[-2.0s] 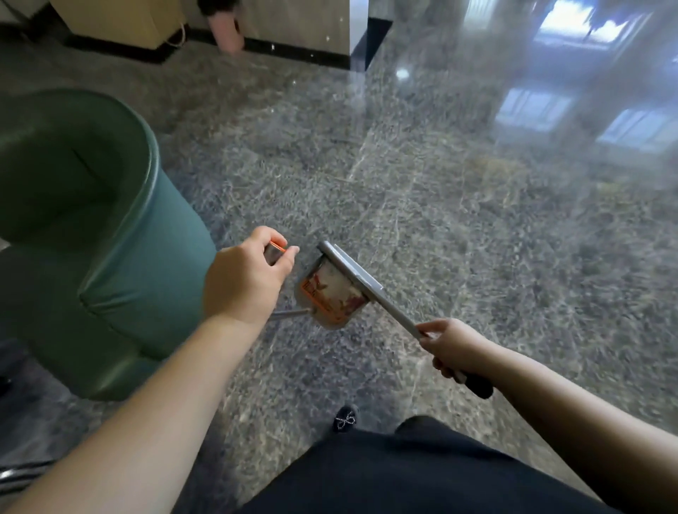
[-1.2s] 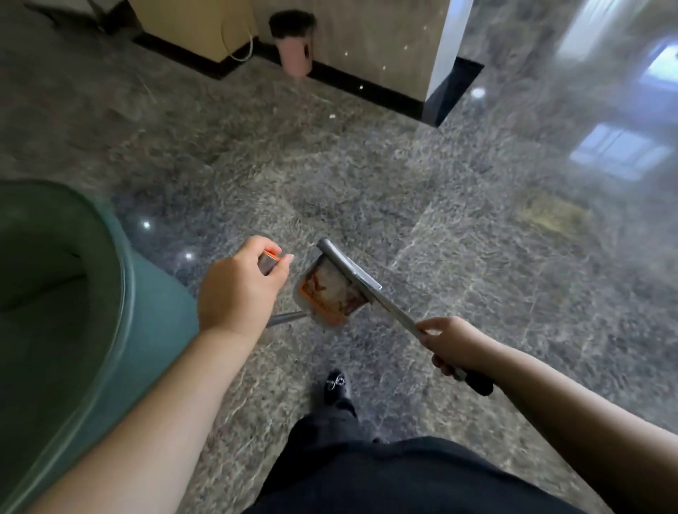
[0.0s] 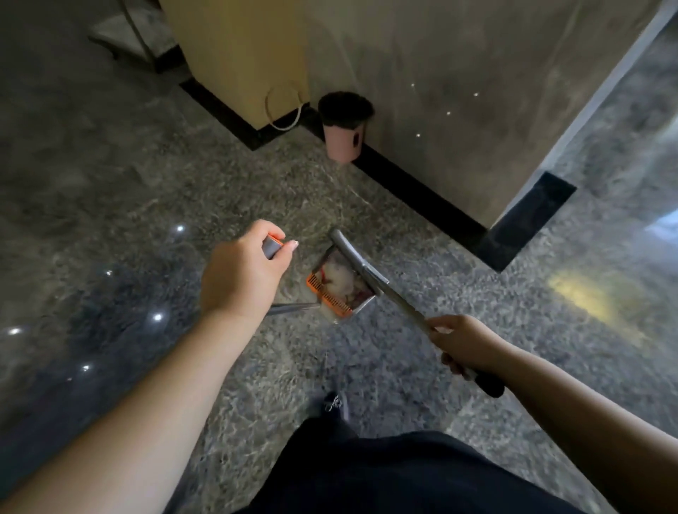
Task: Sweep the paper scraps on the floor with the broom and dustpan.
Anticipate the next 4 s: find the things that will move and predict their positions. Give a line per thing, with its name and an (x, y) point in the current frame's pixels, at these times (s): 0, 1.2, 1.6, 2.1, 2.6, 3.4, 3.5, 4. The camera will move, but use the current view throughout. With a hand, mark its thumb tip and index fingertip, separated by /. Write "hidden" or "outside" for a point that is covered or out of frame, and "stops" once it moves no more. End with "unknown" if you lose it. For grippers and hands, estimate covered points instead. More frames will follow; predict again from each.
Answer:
broom with metal handle and black grip: (400, 302) (413, 34) (401, 5) outside outside (422, 0) outside (421, 11)
gray long-handled dustpan with orange comb: (339, 286) outside outside outside outside outside stops
clump of paper trash: (341, 280) outside outside outside outside outside stops
left hand: (293, 248)/(279, 246) outside outside outside outside outside outside outside
right hand: (434, 337)/(421, 332) (433, 47)/(428, 51) (422, 15)/(416, 20) outside/(423, 6) (435, 2)/(428, 6) (433, 15)/(432, 9) (433, 16)/(433, 9) (433, 22)/(425, 23)

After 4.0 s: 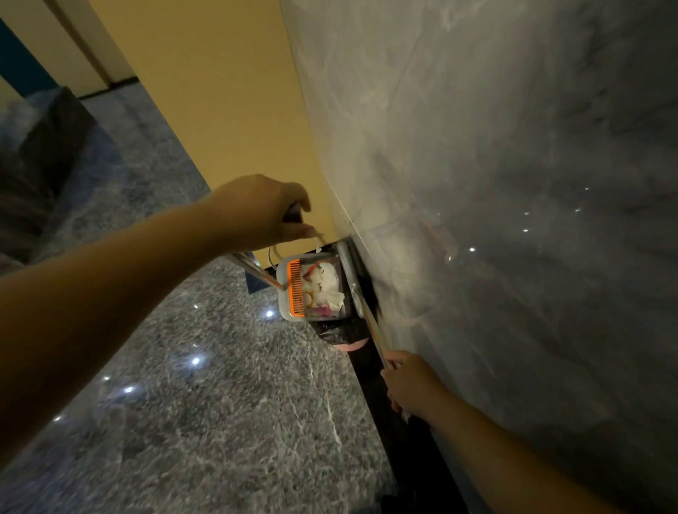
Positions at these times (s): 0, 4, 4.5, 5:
broom with metal handle and black grip: (373, 329) (367, 329) (346, 339) (259, 424)
gray long-handled dustpan with orange comb: (312, 287) hidden (266, 333) outside
clump of paper trash: (325, 288) (339, 323) stops
right hand: (384, 369)/(376, 356) (369, 384)/(362, 371) (352, 397)/(341, 389) (285, 470)/(280, 426)

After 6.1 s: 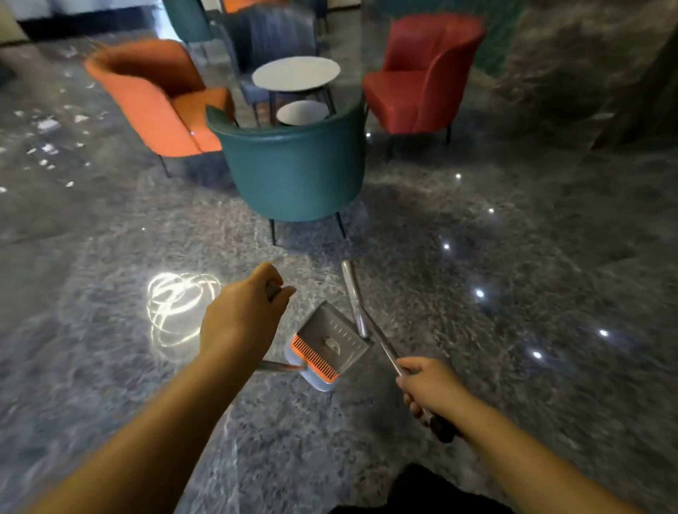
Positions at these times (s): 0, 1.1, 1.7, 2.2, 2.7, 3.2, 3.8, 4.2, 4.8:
broom with metal handle and black grip: (381, 341) (179, 200) (131, 158) (86, 131) (44, 116) (24, 95) outside (9, 72) (15, 52)
gray long-handled dustpan with orange comb: (327, 346) (133, 188) (85, 136) (39, 107) outside outside outside outside outside
left hand: (295, 285)/(279, 289) (89, 177)/(81, 182) (50, 130)/(43, 132) (15, 105)/(6, 105) outside outside outside outside outside
right hand: (406, 385)/(396, 373) (206, 204)/(203, 203) (154, 162)/(153, 163) (107, 131)/(107, 135) (61, 117)/(63, 119) (39, 95)/(41, 98) (5, 80)/(9, 84) (16, 72)/(20, 75) (22, 52)/(26, 55)

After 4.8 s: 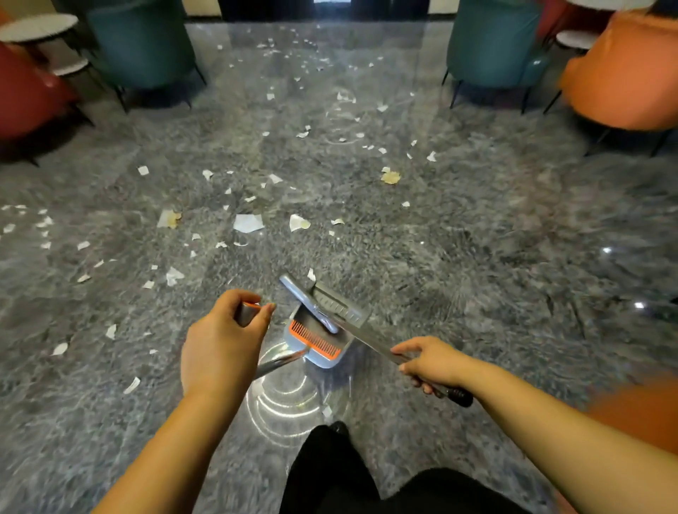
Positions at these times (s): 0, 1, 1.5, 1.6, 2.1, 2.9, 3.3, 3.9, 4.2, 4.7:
broom with metal handle and black grip: (362, 337) (355, 111) (343, 65) (344, 59) (357, 27) outside outside outside outside (421, 6)
gray long-handled dustpan with orange comb: (322, 330) (334, 78) (324, 31) (326, 23) outside outside outside outside outside outside
left hand: (268, 310)/(257, 312) (304, 66)/(299, 66) (302, 19)/(298, 19) (304, 13)/(301, 12) outside outside outside outside outside outside
right hand: (404, 373)/(394, 355) (376, 118)/(373, 120) (357, 69)/(356, 73) (357, 63)/(357, 67) (367, 29)/(367, 34) outside/(372, 3) outside outside outside (422, 7)/(422, 11)

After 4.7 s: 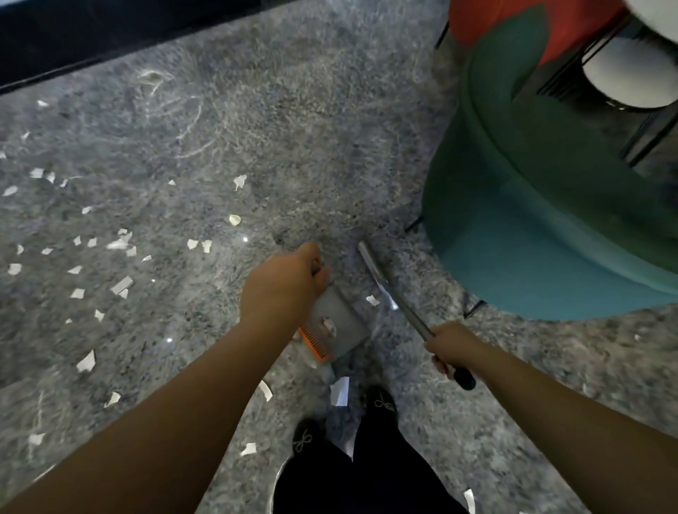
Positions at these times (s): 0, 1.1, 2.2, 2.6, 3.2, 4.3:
broom with metal handle and black grip: (406, 311) (244, 248) (155, 141) (156, 165) (110, 212) (168, 73)
gray long-handled dustpan with orange comb: (329, 327) (147, 300) (42, 174) (22, 176) (9, 194) (81, 73)
left hand: (325, 266)/(308, 269) (62, 287)/(50, 300) outside outside outside (47, 42)/(39, 50)
right hand: (432, 348)/(431, 351) (290, 272)/(280, 270) (178, 147)/(184, 155) (177, 168)/(181, 178) (134, 204)/(136, 217) (187, 68)/(198, 78)

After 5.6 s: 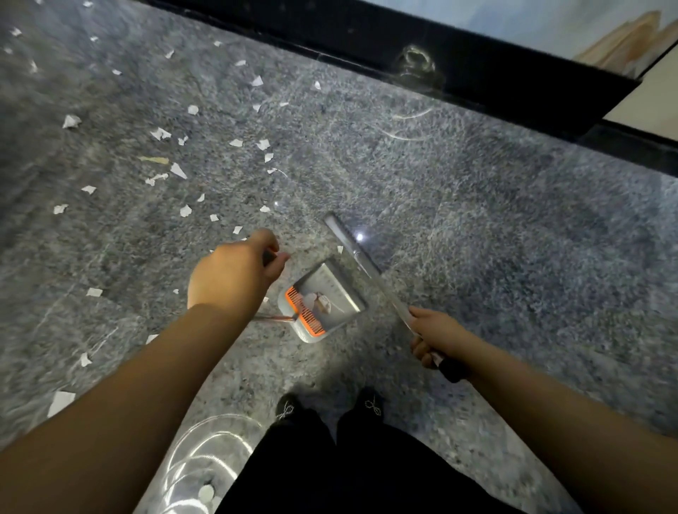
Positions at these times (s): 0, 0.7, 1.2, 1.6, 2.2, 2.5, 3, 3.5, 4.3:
broom with metal handle and black grip: (386, 289) (359, 226) (327, 243) (312, 238) (263, 214) (254, 233) (232, 288) (227, 255) (216, 290)
gray long-handled dustpan with orange comb: (319, 303) (267, 236) (278, 219) (261, 227) (178, 269) (174, 281) (160, 290) (134, 309) (132, 324)
left hand: (290, 253)/(273, 253) (257, 180)/(242, 184) (263, 166)/(248, 169) (216, 186)/(203, 193) (104, 241)/(89, 254) (107, 245)/(96, 257) (101, 249)/(88, 262) (62, 282)/(46, 296) (62, 301)/(49, 315)
right hand: (410, 321)/(400, 313) (372, 240)/(367, 251) (352, 258)/(338, 255) (343, 242)/(330, 244) (296, 220)/(292, 218) (277, 235)/(275, 236) (260, 283)/(255, 280) (252, 256)/(249, 251) (247, 285)/(243, 281)

